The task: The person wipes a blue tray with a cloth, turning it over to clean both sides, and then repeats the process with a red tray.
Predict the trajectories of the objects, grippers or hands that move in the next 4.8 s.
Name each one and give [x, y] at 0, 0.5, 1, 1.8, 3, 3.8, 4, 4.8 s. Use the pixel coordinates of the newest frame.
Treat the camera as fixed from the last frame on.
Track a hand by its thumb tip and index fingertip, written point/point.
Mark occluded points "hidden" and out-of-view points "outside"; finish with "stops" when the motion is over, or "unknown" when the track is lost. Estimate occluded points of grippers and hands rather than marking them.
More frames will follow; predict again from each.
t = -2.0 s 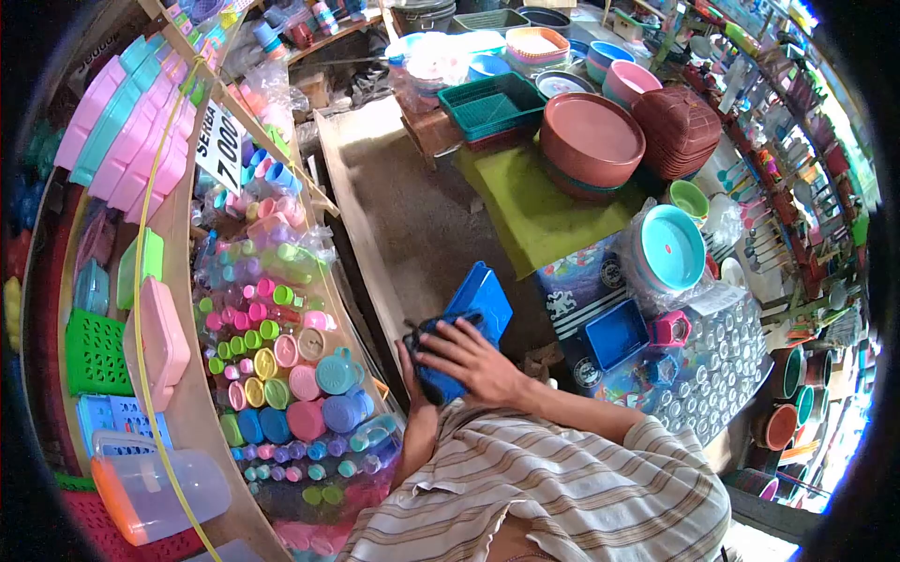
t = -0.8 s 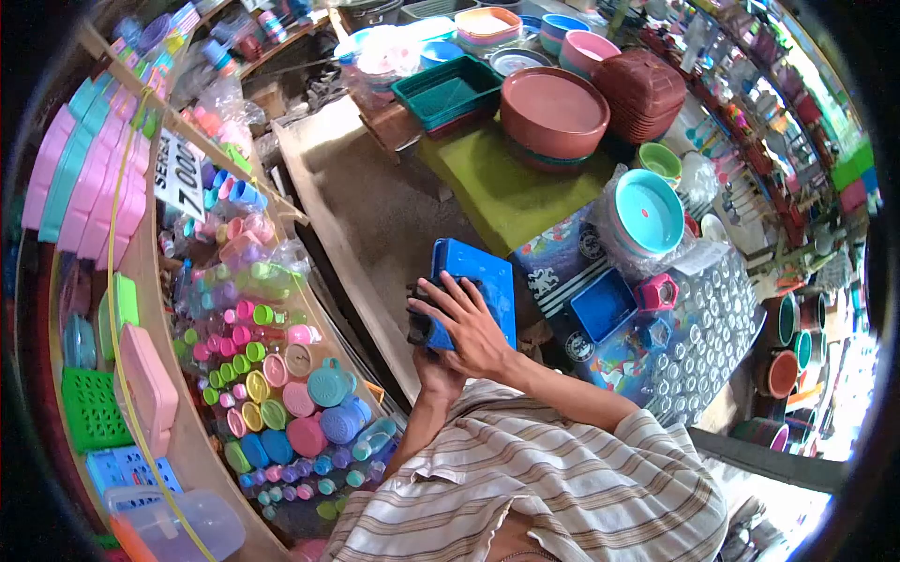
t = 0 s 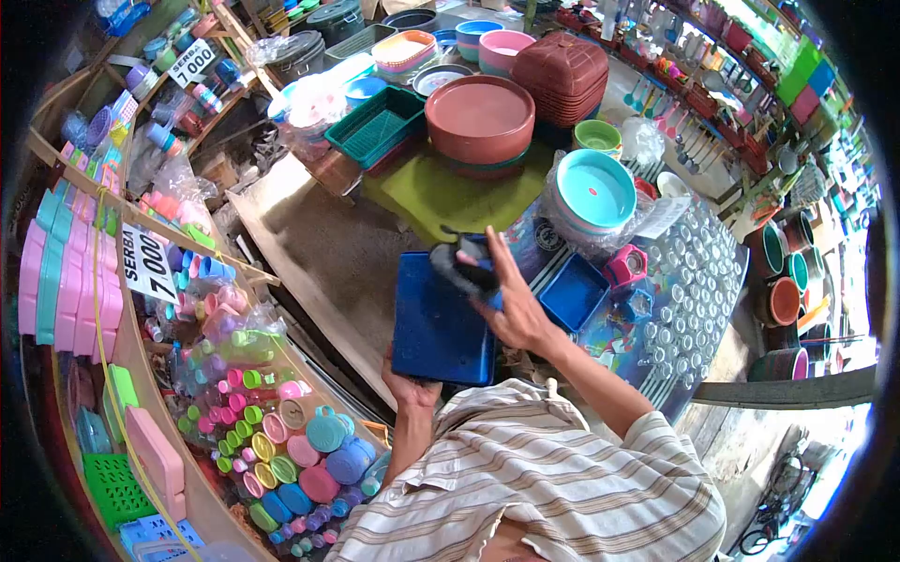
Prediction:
blue rectangular plastic tray: [443, 319] [442, 316] [487, 312] [529, 322] [574, 313] [584, 295] [580, 291] [577, 292]
blue and dark grey cloth: [465, 270] [468, 303] [459, 374] [515, 343] [636, 289] [614, 318] [608, 314] [602, 324]
left hand: [394, 341]/[414, 323] [382, 347]/[409, 321] [431, 346]/[454, 321] [461, 331]/[488, 316] [581, 340]/[562, 351] [575, 303]/[576, 289] [564, 297]/[562, 283] [555, 308]/[553, 289]
right hand: [473, 304]/[462, 256] [496, 342]/[460, 285] [484, 404]/[440, 368] [530, 369]/[518, 319] [626, 301]/[637, 278] [607, 311]/[611, 314] [603, 304]/[606, 310] [594, 317]/[606, 317]

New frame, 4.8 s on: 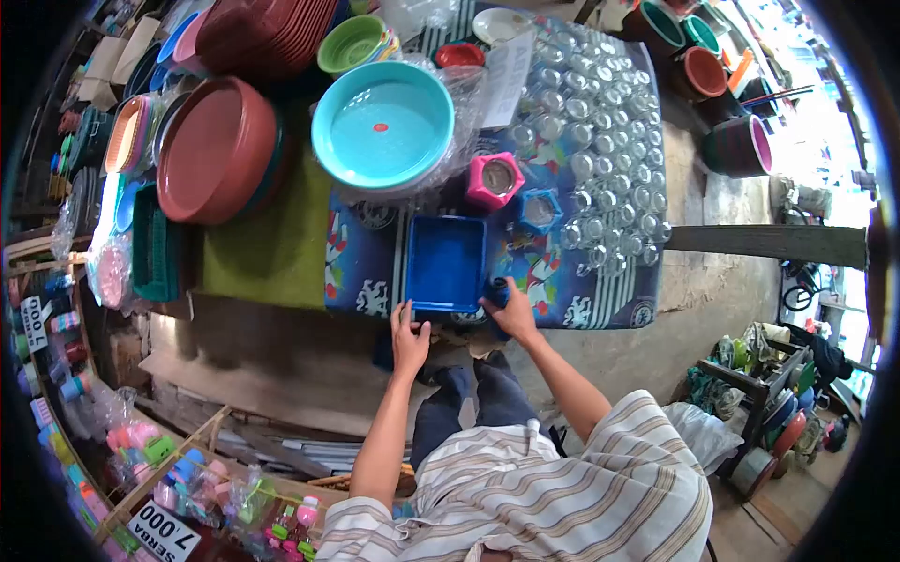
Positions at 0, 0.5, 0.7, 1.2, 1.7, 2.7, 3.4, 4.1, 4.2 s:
blue rectangular plastic tray: [385, 351] [385, 351] [385, 351] [385, 351] [385, 356] [376, 345] [377, 348] [382, 391] [381, 402]
blue and dark grey cloth: [498, 298] [516, 359] [480, 364] [407, 365] [407, 342] [386, 321] [381, 323] [398, 365] [396, 373]
left hand: [426, 323]/[410, 299] [434, 331]/[407, 303] [427, 355]/[404, 332] [399, 395]/[398, 393] [394, 371]/[395, 370] [377, 355]/[370, 357] [380, 358]/[376, 358] [365, 410]/[378, 397] [360, 422]/[373, 406]
right hand: [481, 299]/[499, 281] [500, 363]/[516, 336] [474, 372]/[480, 355] [403, 369]/[414, 353] [402, 345]/[407, 331] [384, 333]/[394, 319] [379, 332]/[384, 314] [392, 363]/[394, 356] [392, 369]/[395, 363]

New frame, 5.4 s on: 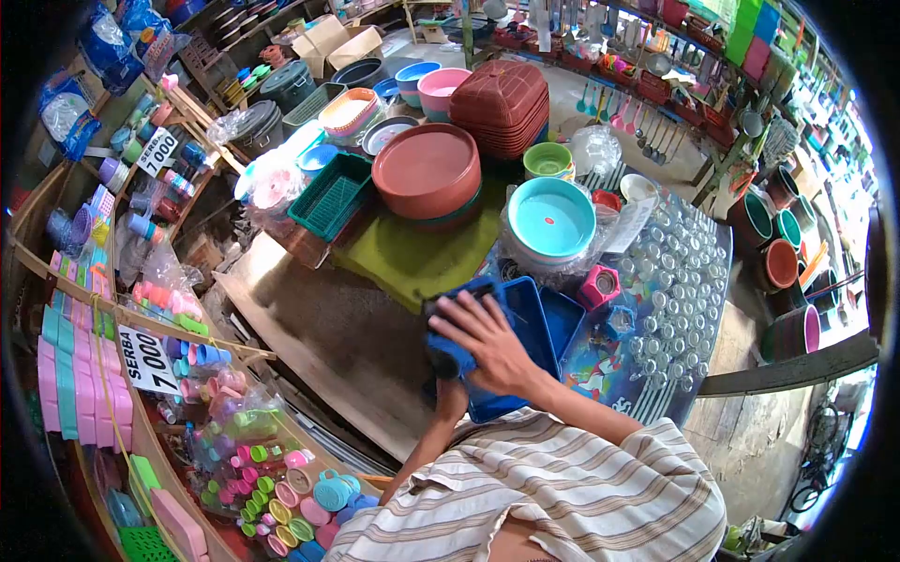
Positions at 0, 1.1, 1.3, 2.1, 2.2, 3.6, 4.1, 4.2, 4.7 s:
blue rectangular plastic tray: [506, 347] [491, 348] [473, 340] [460, 322] [466, 325] [477, 337] [441, 319] [449, 317] [480, 327]
blue and dark grey cloth: [450, 337] [447, 351] [438, 377] [446, 404] [455, 406] [481, 306] [465, 367] [460, 378] [525, 312]
left hand: [460, 364]/[449, 340] [428, 358]/[450, 340] [413, 360]/[437, 343] [429, 346]/[436, 328] [435, 344]/[442, 331] [445, 335]/[457, 324] [416, 332]/[417, 320] [421, 335]/[419, 323] [455, 346]/[448, 315]
right hand: [475, 366]/[436, 318] [459, 379]/[442, 328] [458, 404]/[430, 358] [466, 424]/[437, 379] [471, 427]/[443, 383] [498, 318]/[480, 290] [484, 386]/[472, 349] [476, 399]/[461, 364] [493, 328]/[496, 314]

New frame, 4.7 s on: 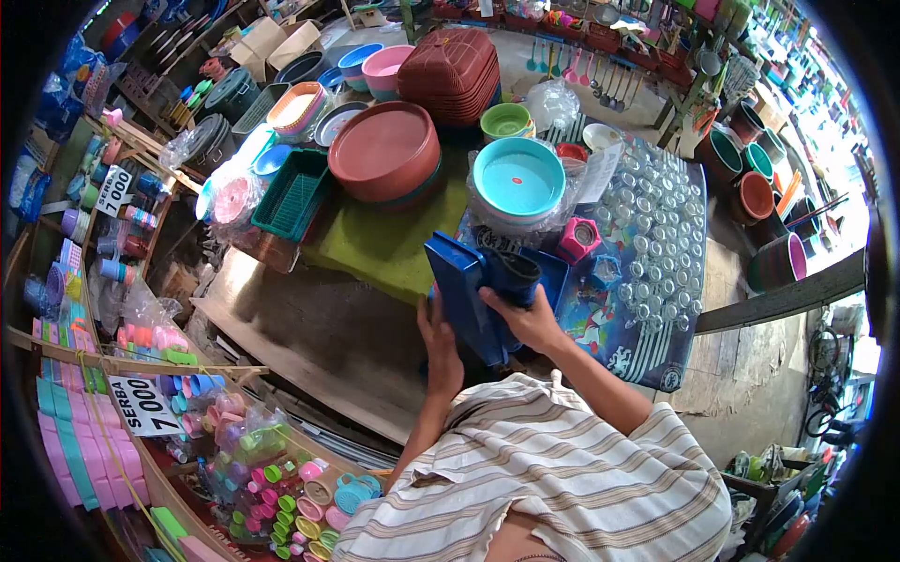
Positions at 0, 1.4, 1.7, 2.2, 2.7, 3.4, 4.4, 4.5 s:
blue rectangular plastic tray: [467, 299] [485, 322] [481, 323] [482, 311] [444, 311] [424, 313] [476, 327] [460, 311]
blue and dark grey cloth: [512, 275] [444, 314] [433, 334] [449, 324] [436, 342] [437, 364] [443, 359] [450, 392]
left hand: [444, 324]/[431, 293] [424, 337]/[422, 318] [433, 342]/[416, 322] [465, 343]/[461, 324] [461, 344]/[443, 315] [372, 328]/[398, 303] [431, 330]/[449, 311] [422, 328]/[444, 311]
right hand: [480, 298]/[481, 282] [470, 339]/[429, 281] [459, 358]/[422, 308] [457, 359]/[438, 299] [452, 374]/[427, 319] [468, 392]/[418, 355] [477, 385]/[428, 344] [482, 417]/[431, 387]

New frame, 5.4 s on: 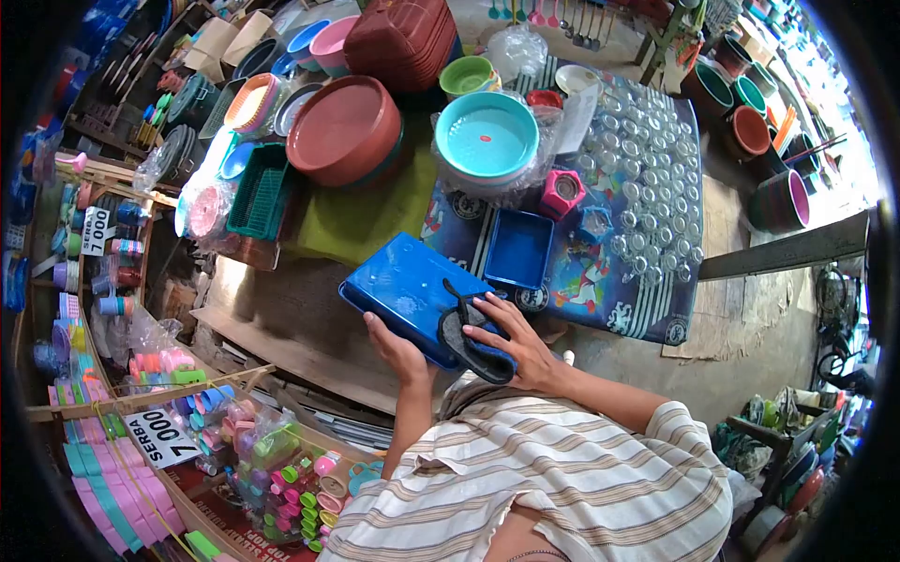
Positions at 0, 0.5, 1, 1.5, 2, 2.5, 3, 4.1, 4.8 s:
blue rectangular plastic tray: [418, 298] [504, 284] [515, 258] [520, 249] stops
blue rectangular plastic tray: hidden [441, 334] [441, 334] [441, 334] [441, 334] [441, 334] [441, 334] [439, 338] [424, 352]
blue and dark grey cloth: [475, 341] [540, 277] [555, 262] [560, 252] [559, 251] [465, 286] [457, 327] [452, 320] [443, 332]
left hand: [364, 314]/[383, 295] [508, 291]/[511, 279] [529, 273]/[543, 254] [503, 257]/[506, 241] [489, 304]/[481, 285] [463, 346]/[457, 341] [444, 359]/[447, 357] [444, 351]/[442, 353] [417, 368]/[421, 373]
right hand: [490, 371]/[464, 328] [521, 286]/[529, 266] [544, 264]/[547, 261] [548, 252]/[553, 259] [549, 251]/[561, 241] [463, 290]/[464, 285] [452, 330]/[460, 329] [445, 329]/[454, 317] [439, 329]/[444, 330]

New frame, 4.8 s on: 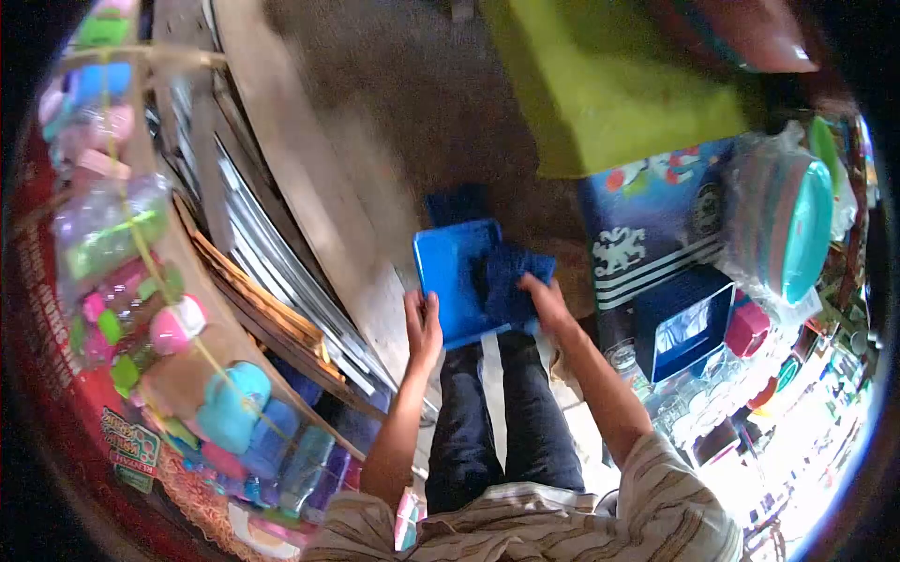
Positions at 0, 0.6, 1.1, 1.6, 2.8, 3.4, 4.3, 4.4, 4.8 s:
blue rectangular plastic tray: [465, 282] [492, 462] outside [657, 543] outside outside hidden outside outside
blue and dark grey cloth: [515, 282] [659, 417] hidden hidden hidden hidden outside outside hidden
left hand: [431, 293]/[427, 300] [420, 494]/[425, 440] outside outside/[533, 545] outside outside unknown
right hand: [518, 277]/[515, 276] [662, 424]/[664, 380] unknown

